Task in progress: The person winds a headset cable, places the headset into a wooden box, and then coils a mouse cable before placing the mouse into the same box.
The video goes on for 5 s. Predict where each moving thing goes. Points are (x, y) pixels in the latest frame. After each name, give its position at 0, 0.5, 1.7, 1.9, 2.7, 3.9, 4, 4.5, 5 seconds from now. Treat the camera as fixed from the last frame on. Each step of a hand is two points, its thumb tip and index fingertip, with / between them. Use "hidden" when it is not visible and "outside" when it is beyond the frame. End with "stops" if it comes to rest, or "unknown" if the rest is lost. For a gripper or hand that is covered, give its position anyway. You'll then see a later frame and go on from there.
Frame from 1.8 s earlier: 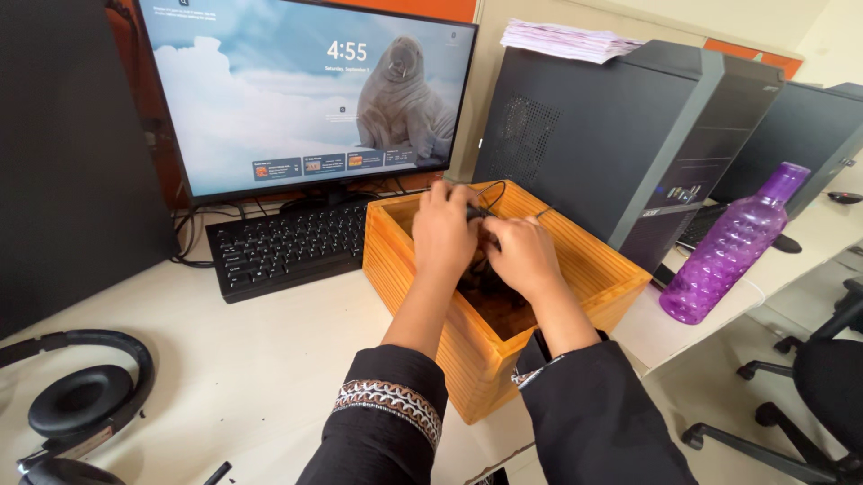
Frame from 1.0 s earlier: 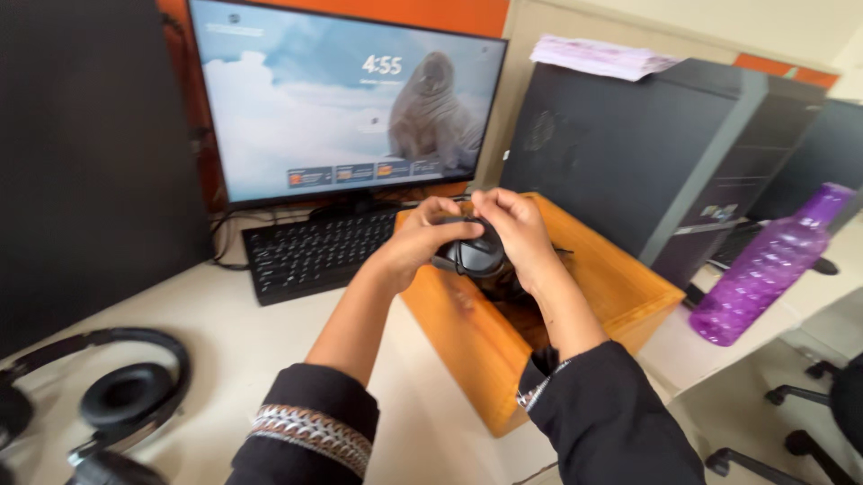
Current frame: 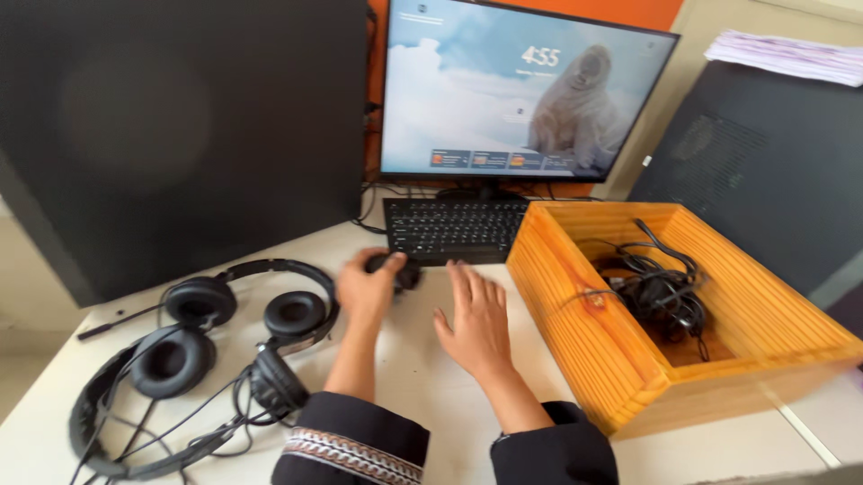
black wired mouse: (395, 271) (393, 275) (351, 267) (387, 280) (433, 288) (413, 286) (416, 289) (438, 291) (389, 270)
left hand: (401, 257)/(381, 250) (386, 259)/(368, 253) (371, 266)/(342, 253) (403, 290)/(390, 260) (418, 292)/(411, 247) (398, 296)/(418, 256) (409, 307)/(420, 259) (426, 299)/(422, 261) (408, 279)/(376, 255)
right hand: (441, 311)/(452, 275) (412, 293)/(417, 257) (384, 313)/(380, 298) (417, 287)/(407, 277) (442, 299)/(437, 300) (425, 294)/(421, 287) (432, 287)/(427, 279) (453, 284)/(446, 280) (436, 305)/(424, 300)

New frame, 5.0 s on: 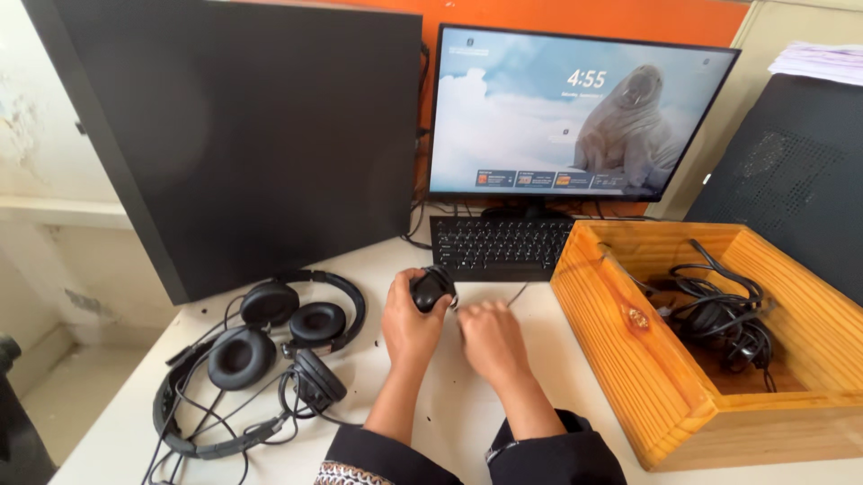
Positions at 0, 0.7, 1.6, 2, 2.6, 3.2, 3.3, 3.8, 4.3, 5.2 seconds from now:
black wired mouse: (431, 288) (466, 338) (467, 304) (411, 290) (440, 302) (457, 317) (439, 299) (424, 286) (455, 308) (490, 330)
left hand: (449, 298)/(419, 273) (447, 337)/(462, 287) (491, 326)/(465, 284) (431, 287)/(390, 274) (436, 325)/(444, 278) (442, 319)/(455, 275) (427, 299)/(438, 264) (446, 302)/(414, 265) (448, 331)/(456, 285) (476, 340)/(496, 290)
right hand: (476, 323)/(465, 319) (483, 309)/(486, 312) (483, 321)/(482, 312) (449, 321)/(449, 320) (465, 321)/(454, 314) (486, 308)/(477, 303) (466, 321)/(461, 321) (470, 315)/(470, 316) (480, 301)/(494, 302) (503, 292)/(497, 307)

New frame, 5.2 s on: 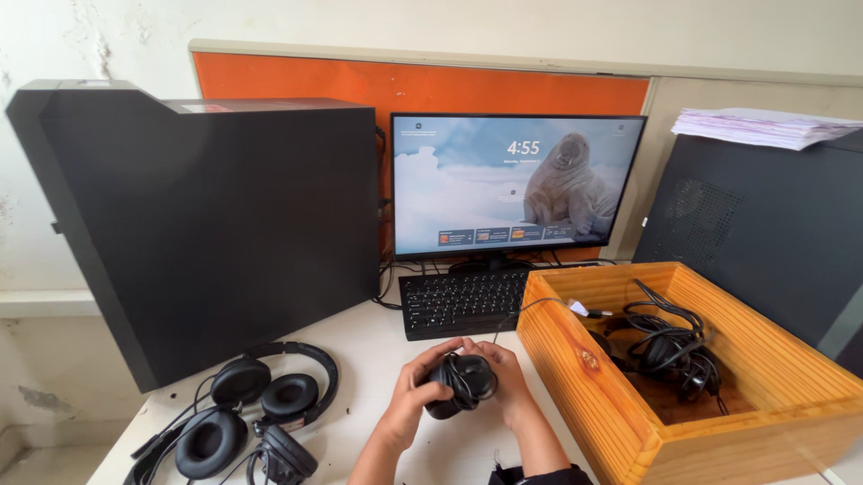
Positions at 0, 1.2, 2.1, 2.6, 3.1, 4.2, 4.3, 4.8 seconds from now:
black wired mouse: (460, 383) hidden (368, 342) (440, 353) (460, 342) (615, 268) (627, 287) hidden
left hand: (445, 394)/(461, 342) (405, 370)/(428, 335) (386, 340)/(348, 334) (429, 374)/(446, 328) (465, 385)/(496, 347) (597, 264)/(573, 255) (615, 290)/(587, 274) (595, 311)/(585, 293)
right hand: (470, 344)/(467, 359) (473, 342)/(484, 352) (424, 381)/(439, 391) (451, 360)/(452, 360) (496, 347)/(470, 350) (600, 255)/(606, 267) (608, 274)/(612, 281) (593, 313)/(585, 311)

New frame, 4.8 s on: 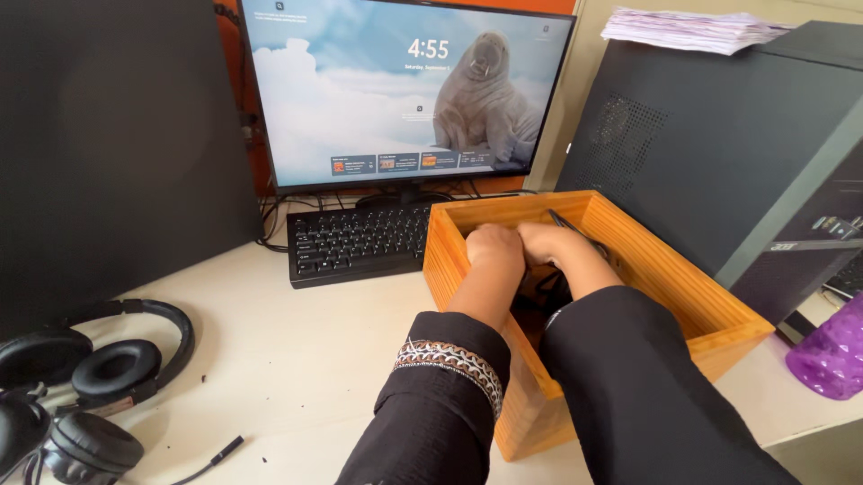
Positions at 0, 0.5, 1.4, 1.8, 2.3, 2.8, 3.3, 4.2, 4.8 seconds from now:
black headset with white label: (97, 353) (97, 353) (97, 353) (97, 353) (97, 353) (97, 353) (90, 357) (227, 290) (225, 283)
left hand: (510, 249)/(501, 230) (521, 280)/(511, 237) (525, 290)/(524, 267) (525, 284)/(517, 256) (510, 265)/(497, 222) (436, 291)/(423, 230) (220, 363)/(171, 353) (263, 237)/(275, 242) (174, 242)/(230, 219)
right hand: (508, 250)/(500, 249) (511, 258)/(510, 243) (537, 255)/(535, 260) (520, 251)/(514, 238) (504, 226)/(499, 225) (423, 232)/(424, 220) (250, 354)/(235, 305) (306, 297)/(318, 269) (312, 279)/(310, 267)

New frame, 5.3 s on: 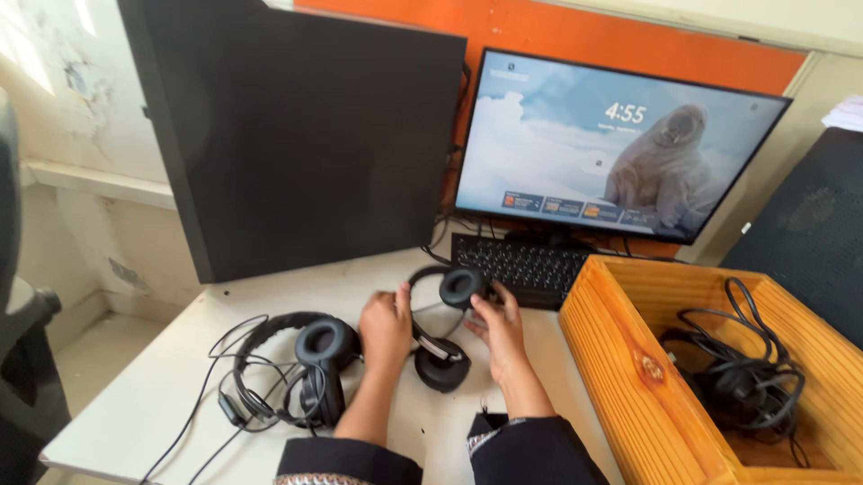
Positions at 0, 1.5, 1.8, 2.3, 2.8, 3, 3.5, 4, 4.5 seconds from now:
black headset with white label: (444, 323) (488, 343) (496, 349) (522, 357) stops
black headset with padded band and inline control: (297, 368) (257, 326) (282, 326) (319, 328) stops
left hand: (407, 286)/(403, 304) (318, 278)/(306, 251) (364, 303)/(356, 275) (405, 298)/(407, 281) (489, 322)/(484, 331) (497, 321)/(503, 328) (544, 264)/(555, 264) (592, 294)/(590, 298) (529, 370)/(531, 351)
right hand: (477, 301)/(489, 288) (476, 335)/(487, 328) (494, 314)/(502, 316) (383, 378)/(383, 372) (545, 291)/(546, 294) (547, 298)/(549, 301) (556, 294)/(553, 291) (578, 322)/(578, 304) (543, 337)/(550, 300)

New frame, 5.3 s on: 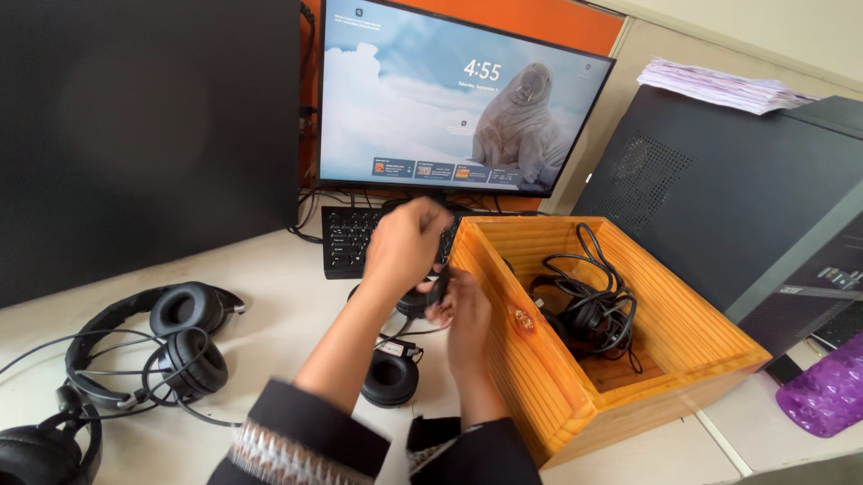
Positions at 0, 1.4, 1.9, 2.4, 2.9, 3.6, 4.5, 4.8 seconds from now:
left hand: (441, 220)/(446, 218) (256, 225)/(278, 211) (392, 317)/(391, 312) (359, 378)/(369, 374) (374, 300)/(388, 278) (380, 326)/(392, 305) (394, 437)/(371, 443) (377, 347)/(390, 348)
right hand: (463, 276)/(436, 267) (417, 302)/(400, 296) (385, 315)/(381, 286) (465, 284)/(460, 269) (398, 303)/(387, 296) (414, 295)/(411, 295) (468, 284)/(464, 276) (466, 284)/(468, 281)

